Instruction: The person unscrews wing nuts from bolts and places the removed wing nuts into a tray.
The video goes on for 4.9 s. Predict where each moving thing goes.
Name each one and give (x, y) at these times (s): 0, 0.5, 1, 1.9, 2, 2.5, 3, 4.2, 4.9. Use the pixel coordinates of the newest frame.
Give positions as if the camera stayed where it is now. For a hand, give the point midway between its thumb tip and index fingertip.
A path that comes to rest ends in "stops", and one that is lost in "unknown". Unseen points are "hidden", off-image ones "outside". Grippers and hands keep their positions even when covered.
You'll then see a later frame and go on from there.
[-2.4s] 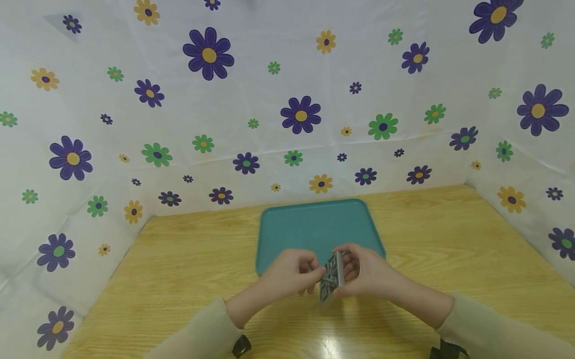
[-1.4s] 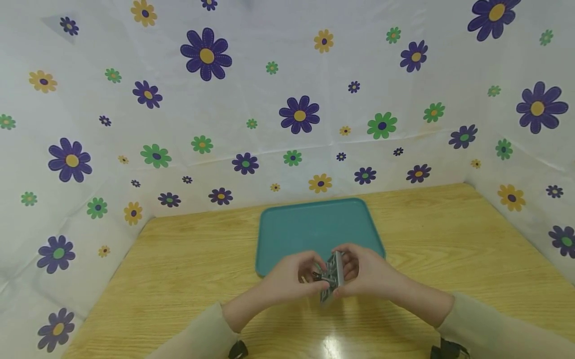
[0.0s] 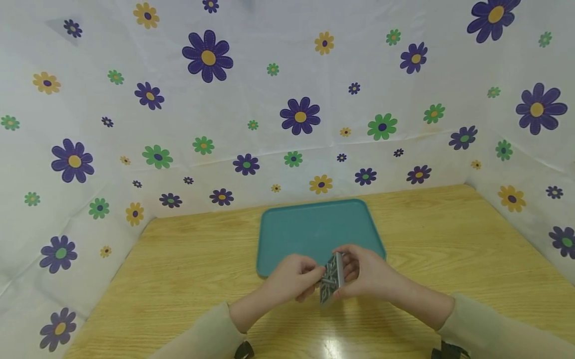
left hand: (309, 273) (314, 261) (313, 271) (309, 270) (308, 271) (315, 268) (313, 272) stops

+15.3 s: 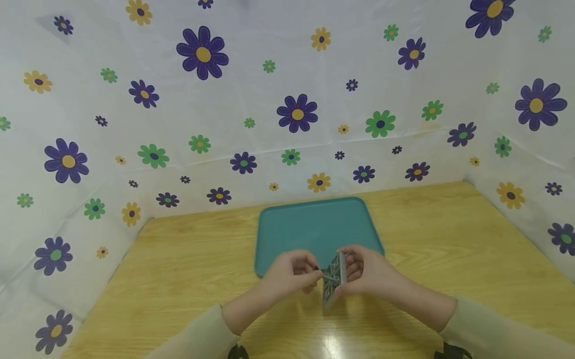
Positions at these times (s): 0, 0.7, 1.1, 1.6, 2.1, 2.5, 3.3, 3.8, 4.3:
small black wing nut: (317, 269) (314, 263) (311, 255) (312, 236) (315, 229) (324, 235) (323, 246) stops
left hand: (310, 268) (307, 262) (301, 254) (302, 235) (305, 229) (312, 235) (311, 246) stops

